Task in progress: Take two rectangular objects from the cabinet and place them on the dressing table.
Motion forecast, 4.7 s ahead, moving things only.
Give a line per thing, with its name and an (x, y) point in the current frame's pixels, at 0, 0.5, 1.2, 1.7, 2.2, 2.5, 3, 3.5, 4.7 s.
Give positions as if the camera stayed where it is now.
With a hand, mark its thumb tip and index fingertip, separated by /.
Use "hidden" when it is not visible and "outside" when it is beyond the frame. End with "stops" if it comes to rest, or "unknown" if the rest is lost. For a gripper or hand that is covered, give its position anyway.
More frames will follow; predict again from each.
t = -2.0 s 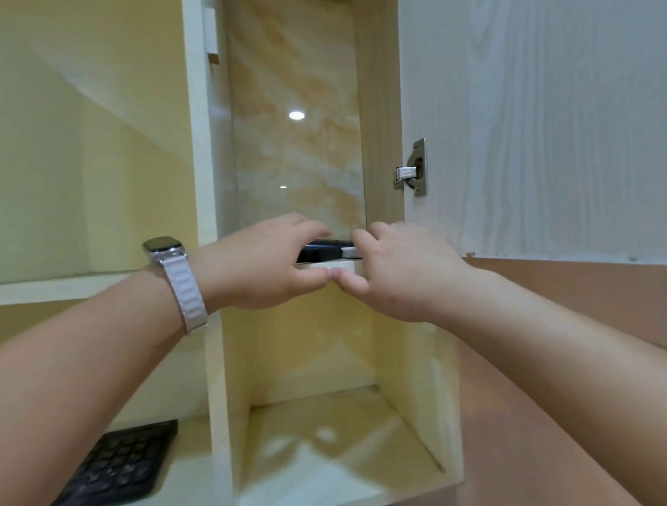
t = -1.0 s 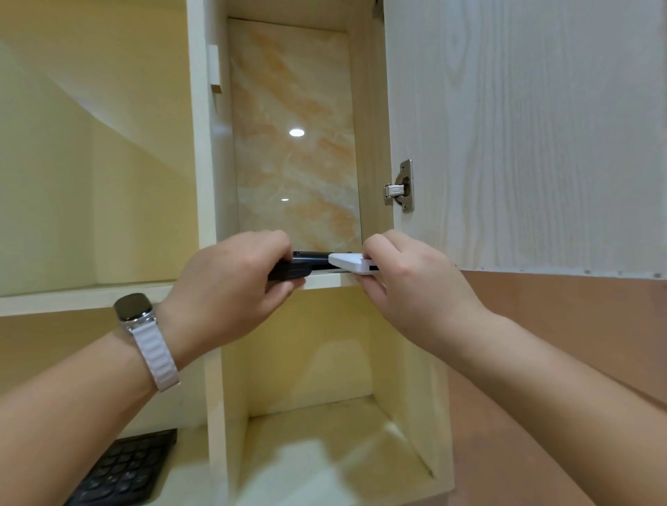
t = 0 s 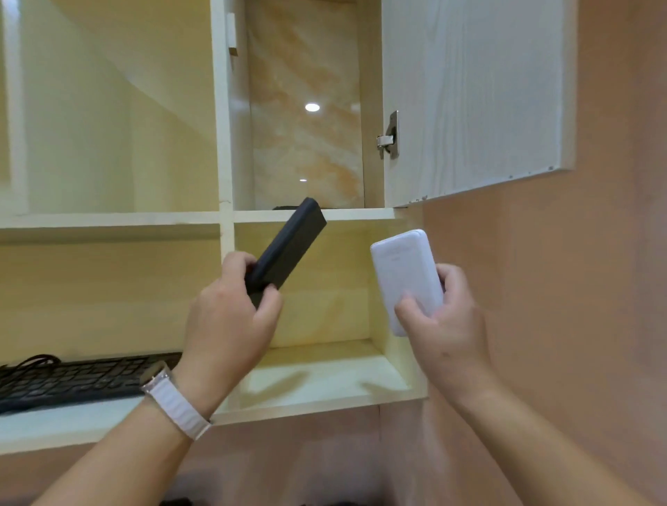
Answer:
black power bank: (283, 251) (347, 390) outside hidden hidden hidden hidden hidden hidden
white power bank: (407, 281) (435, 406) outside hidden hidden hidden hidden hidden hidden
left hand: (271, 284)/(263, 270) (352, 423)/(339, 406) outside unknown
right hand: (406, 294)/(417, 279) (427, 417)/(436, 401) outside unknown

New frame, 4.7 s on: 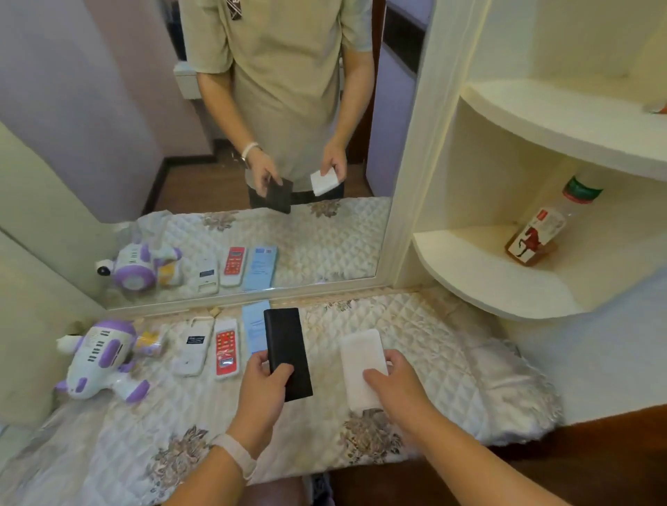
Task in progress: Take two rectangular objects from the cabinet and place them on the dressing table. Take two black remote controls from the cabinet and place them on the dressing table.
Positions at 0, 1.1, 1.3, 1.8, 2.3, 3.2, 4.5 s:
black power bank: (288, 352) (295, 318) (293, 318) (303, 321) (303, 321) hidden hidden
white power bank: (365, 368) (330, 325) (330, 324) (333, 323) (333, 323) hidden hidden
left hand: (289, 367)/(283, 356) (297, 336)/(296, 319) (291, 335)/(287, 322) (273, 339)/(261, 334) (197, 462)/(166, 451) unknown
right hand: (368, 369)/(372, 356) (334, 322)/(337, 317) (344, 317)/(346, 312) (327, 303)/(323, 293) (256, 405)/(245, 385) unknown

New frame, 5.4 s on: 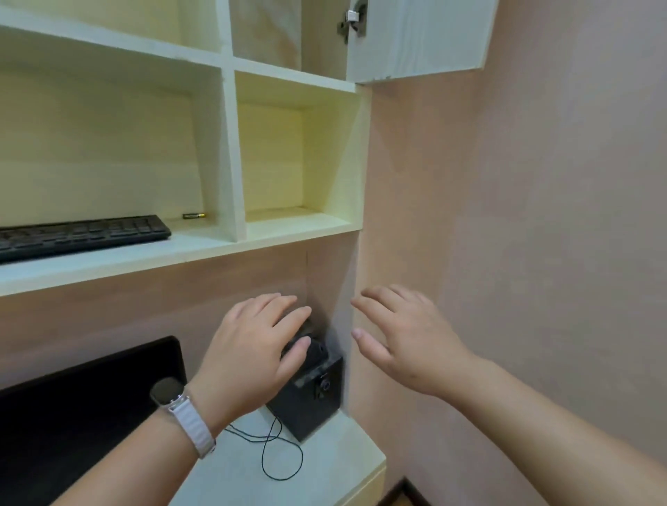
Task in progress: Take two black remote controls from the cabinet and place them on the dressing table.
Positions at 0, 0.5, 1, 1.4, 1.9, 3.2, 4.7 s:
large black remote with colored buttons: hidden (259, 75) (259, 75) (259, 75) (266, 79) outside (318, 201)
slim black remote with green button: hidden hidden hidden hidden hidden (291, 67) (353, 177)
left hand: (301, 339)/(300, 317) (319, 193)/(308, 179) (303, 51)/(292, 30) (277, 61)/(272, 40) (282, 85)/(247, 76) (288, 14)/(291, 14) (325, 203)/(328, 200)
right hand: (358, 330)/(358, 306) (353, 176)/(349, 161) (321, 98)/(318, 81) (312, 100)/(315, 82) (315, 103)/(314, 86) (275, 58)/(272, 62) (355, 196)/(359, 203)

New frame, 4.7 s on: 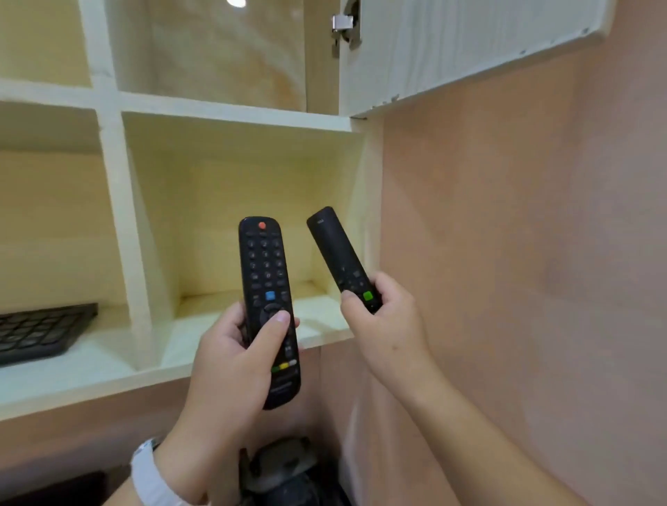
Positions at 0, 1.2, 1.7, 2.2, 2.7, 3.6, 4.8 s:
large black remote with colored buttons: (269, 311) outside hidden hidden hidden hidden hidden
left hand: (283, 313)/(289, 307) outside unknown

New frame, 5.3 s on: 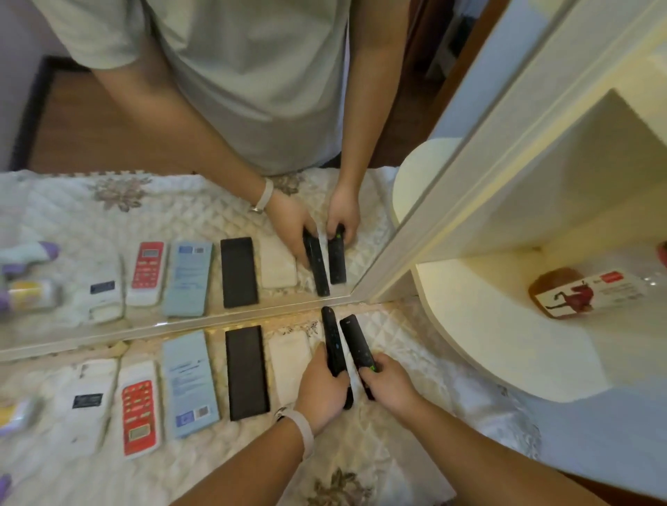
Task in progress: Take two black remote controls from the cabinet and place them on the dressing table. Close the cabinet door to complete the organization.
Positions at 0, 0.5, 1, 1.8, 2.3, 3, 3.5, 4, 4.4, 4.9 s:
slim black remote with green button: (361, 353) (378, 371) (403, 402) hidden hidden hidden hidden hidden hidden hidden
left hand: (343, 371)/(345, 352) (331, 397)/(311, 370) outside unknown
right hand: (364, 370)/(362, 373) (363, 378)/(359, 358) outside/(274, 481) unknown

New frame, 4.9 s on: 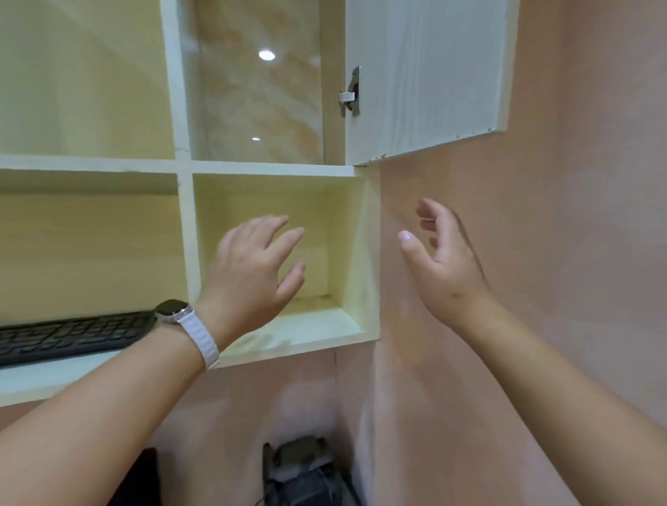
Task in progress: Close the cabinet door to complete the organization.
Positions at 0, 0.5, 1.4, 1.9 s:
white wooden cabinet door: (429, 71) (435, 61) (263, 80) (257, 84)
left hand: (297, 264)/(291, 234) (261, 219)/(265, 186) (259, 217)/(261, 199) (254, 215)/(255, 198)
right hand: (402, 232)/(420, 196) (393, 176)/(416, 136) (289, 184)/(307, 123) (283, 194)/(275, 140)

